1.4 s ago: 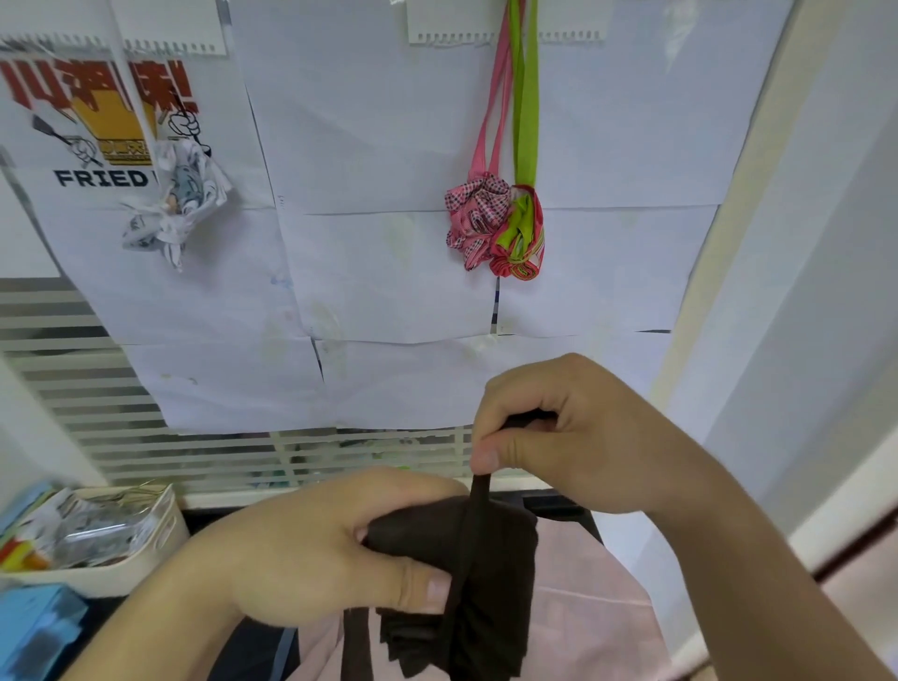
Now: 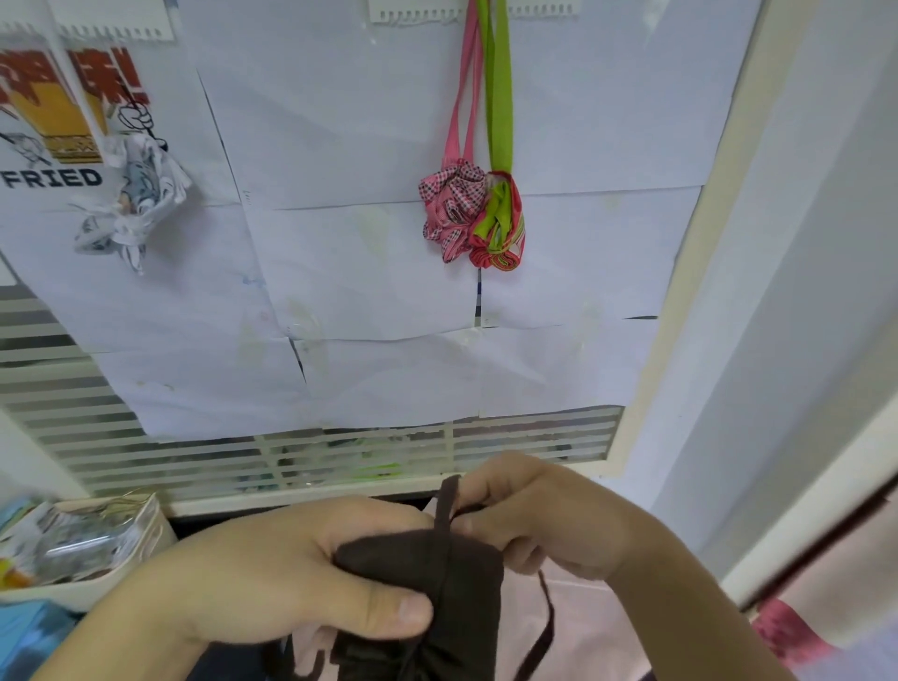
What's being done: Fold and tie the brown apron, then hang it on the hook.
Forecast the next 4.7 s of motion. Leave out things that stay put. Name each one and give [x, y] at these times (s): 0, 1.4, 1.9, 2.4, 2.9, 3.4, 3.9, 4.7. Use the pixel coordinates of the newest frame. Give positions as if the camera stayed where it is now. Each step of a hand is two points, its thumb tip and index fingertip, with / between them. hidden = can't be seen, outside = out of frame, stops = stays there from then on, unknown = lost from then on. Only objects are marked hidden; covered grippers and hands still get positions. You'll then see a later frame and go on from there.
brown apron: [435, 604] [434, 516] [418, 557] [457, 593] [444, 593] [452, 607] [450, 616] [468, 590]
left hand: [431, 579]/[439, 557] [431, 531]/[484, 534] [446, 527]/[440, 509] [469, 538]/[495, 528] [461, 505]/[453, 539] [460, 522]/[479, 547] [460, 527]/[462, 562] [460, 523]/[472, 525]
right hand: [456, 530]/[482, 550] [441, 543]/[430, 468] [450, 564]/[405, 476] [462, 502]/[458, 487] [552, 443]/[561, 434] [467, 527]/[460, 530] [483, 532]/[485, 511] [461, 501]/[449, 516]

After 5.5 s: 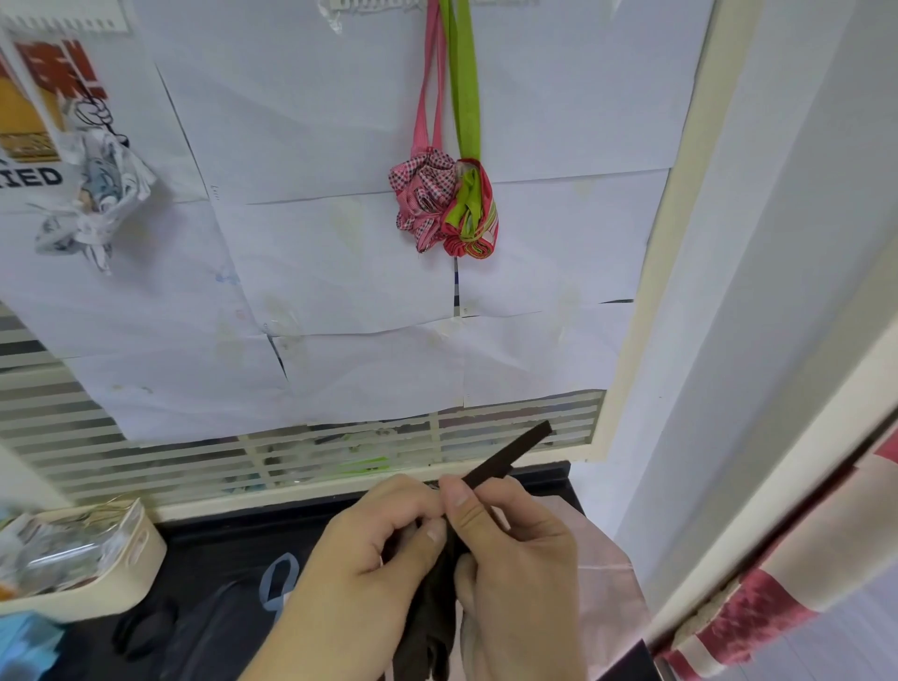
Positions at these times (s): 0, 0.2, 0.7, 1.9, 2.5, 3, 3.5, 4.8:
brown apron: [435, 590] [445, 610] [449, 593] [420, 557] [419, 581] [417, 563] [416, 565] [419, 551]
left hand: [446, 526]/[471, 516] [461, 546]/[462, 536] [462, 518]/[460, 551] [413, 486]/[432, 496] [430, 505]/[452, 515] [412, 471]/[436, 484] [419, 478]/[437, 473] [419, 456]/[437, 465]
right hand: [438, 485]/[450, 517] [431, 501]/[447, 515] [473, 475]/[461, 466] [400, 557]/[426, 513] [449, 542]/[462, 542] [434, 514]/[418, 514] [426, 510]/[438, 513] [423, 522]/[458, 525]

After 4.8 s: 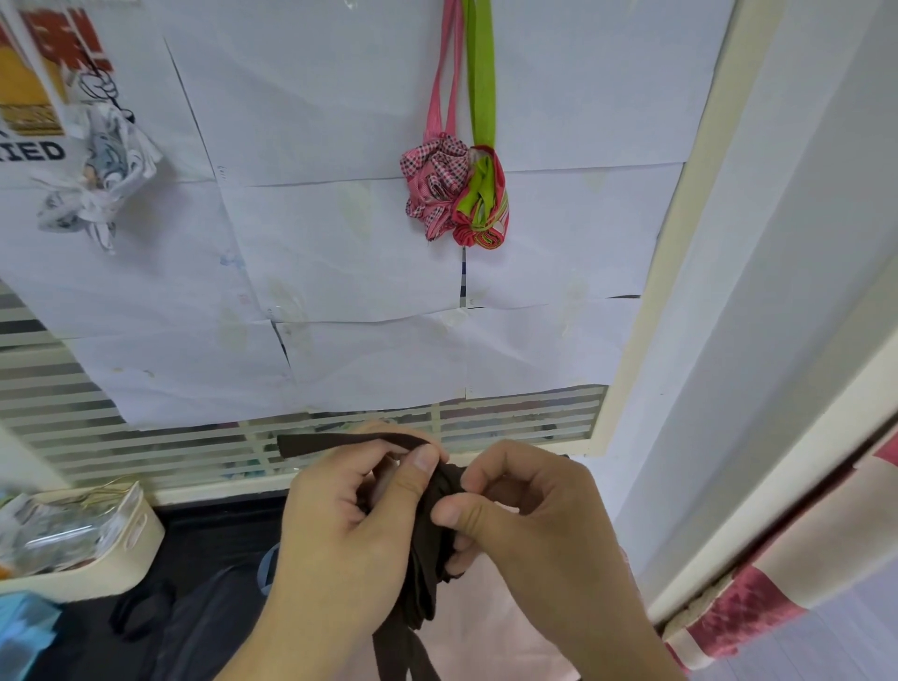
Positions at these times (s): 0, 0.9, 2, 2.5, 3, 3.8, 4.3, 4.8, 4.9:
brown apron: [431, 541] [421, 506] [470, 502] [461, 553] [439, 533] [432, 553] [444, 556] [449, 528] [441, 530]
left hand: [433, 445]/[450, 454] [364, 426]/[388, 429] [364, 435]/[370, 458] [462, 495]/[466, 526] [408, 473]/[422, 462] [466, 479]/[456, 476] [452, 519]/[468, 479] [394, 457]/[419, 478] [402, 444]/[414, 477]
right hand: [434, 512]/[469, 515] [488, 506]/[497, 508] [552, 493]/[567, 493] [474, 492]/[465, 390] [460, 469]/[468, 524] [431, 504]/[446, 497] [450, 506]/[464, 528] [495, 486]/[467, 486] [484, 493]/[466, 491]

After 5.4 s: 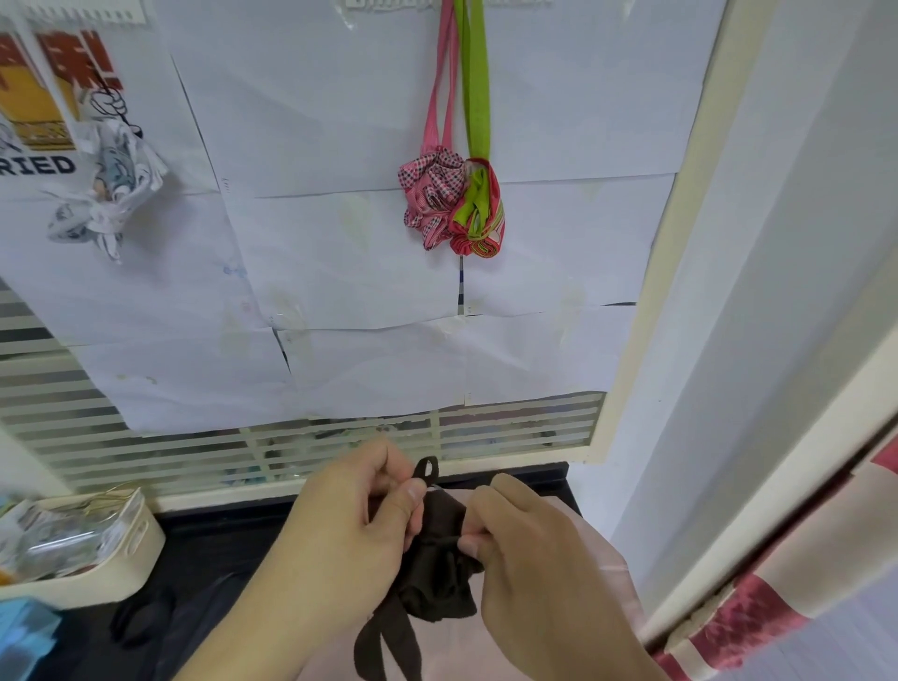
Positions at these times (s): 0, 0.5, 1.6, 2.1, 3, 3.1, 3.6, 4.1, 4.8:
brown apron: [438, 555] [460, 599] [461, 564] [460, 577] [466, 566] [466, 567] [461, 570] [472, 548] [472, 527]
left hand: [414, 479]/[414, 506] [455, 538]/[466, 565] [463, 509]/[470, 541] [458, 533]/[448, 472] [451, 558]/[475, 514] [439, 559]/[470, 511] [447, 550]/[437, 529] [478, 581]/[478, 552] [435, 546]/[442, 543]
right hand: [463, 587]/[477, 570] [456, 541]/[469, 552] [488, 523]/[465, 529] [445, 590]/[446, 554] [478, 543]/[458, 545] [474, 539]/[460, 536] [469, 533]/[457, 552] [475, 523]/[459, 541] [484, 538]/[483, 519]

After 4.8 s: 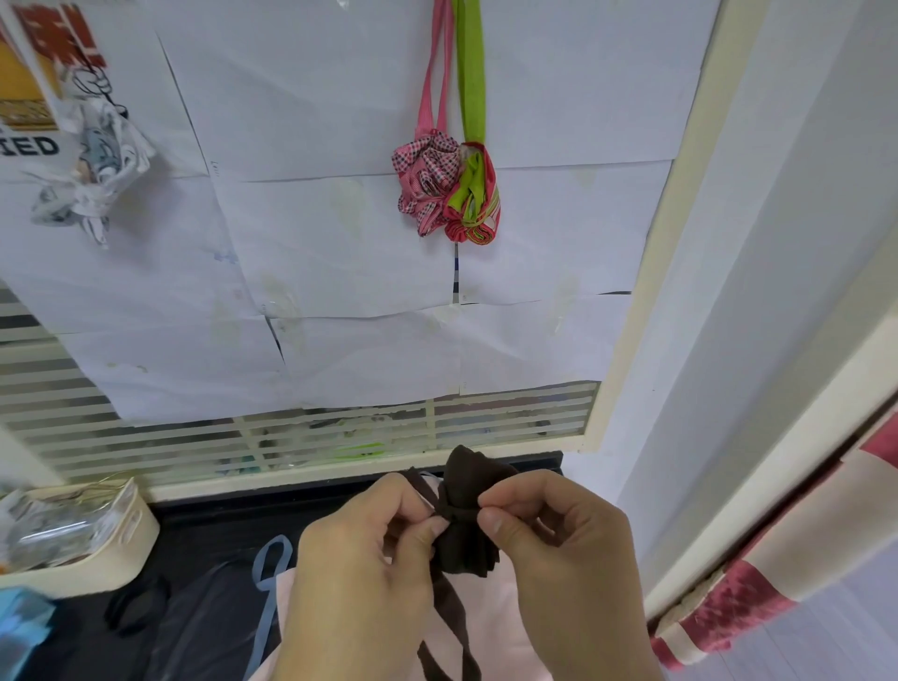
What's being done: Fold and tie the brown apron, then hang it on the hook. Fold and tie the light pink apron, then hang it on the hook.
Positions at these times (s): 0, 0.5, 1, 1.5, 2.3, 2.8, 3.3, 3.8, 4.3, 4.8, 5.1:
brown apron: [466, 513] [465, 510] [493, 529] [416, 487] [333, 576] outside hidden hidden hidden hidden hidden
light pink apron: [484, 625] [484, 625] [484, 625] [484, 625] [484, 625] hidden hidden hidden hidden hidden [285, 602]
left hand: [429, 532]/[436, 528] [400, 525]/[423, 521] [445, 539]/[462, 526] [402, 465]/[455, 492] [338, 532]/[332, 454] unknown
right hand: [478, 523]/[477, 503] [498, 515]/[503, 495] [504, 500]/[512, 494] [513, 507]/[515, 453] [325, 503]/[300, 519] unknown

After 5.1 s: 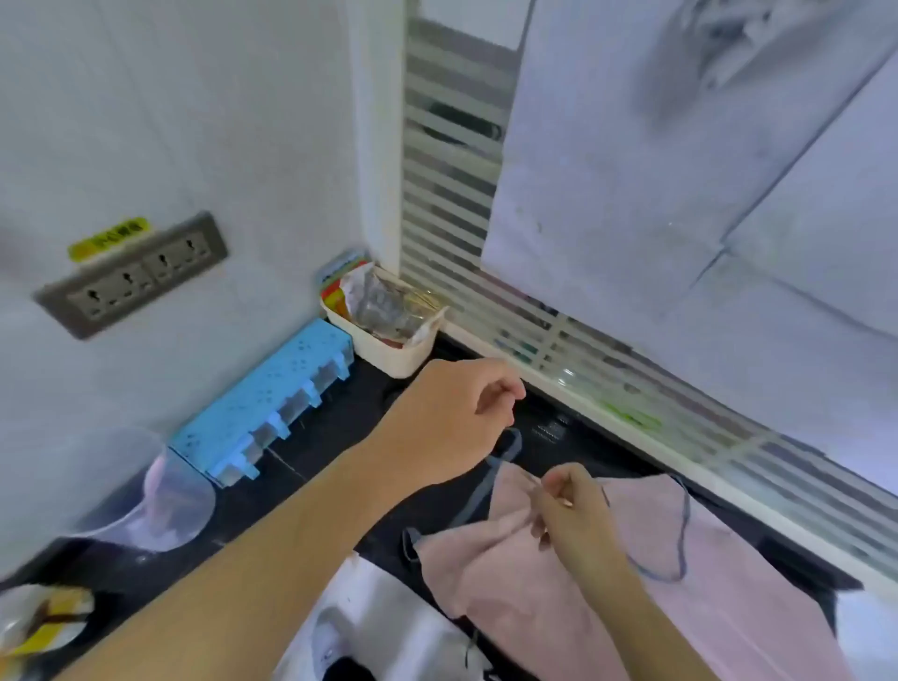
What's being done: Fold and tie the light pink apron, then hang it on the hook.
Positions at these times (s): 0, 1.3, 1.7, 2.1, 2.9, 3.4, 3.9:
light pink apron: [645, 590] [706, 539] [691, 591] [706, 513] [665, 482] [702, 523] outside
left hand: [509, 397]/[522, 398] [654, 514]/[648, 526] [753, 517]/[767, 531] [843, 415]/[802, 421] [691, 216]/[650, 255] outside outside
right hand: [538, 500]/[544, 495] [771, 516]/[767, 517] [748, 550]/[772, 480] outside outside outside outside

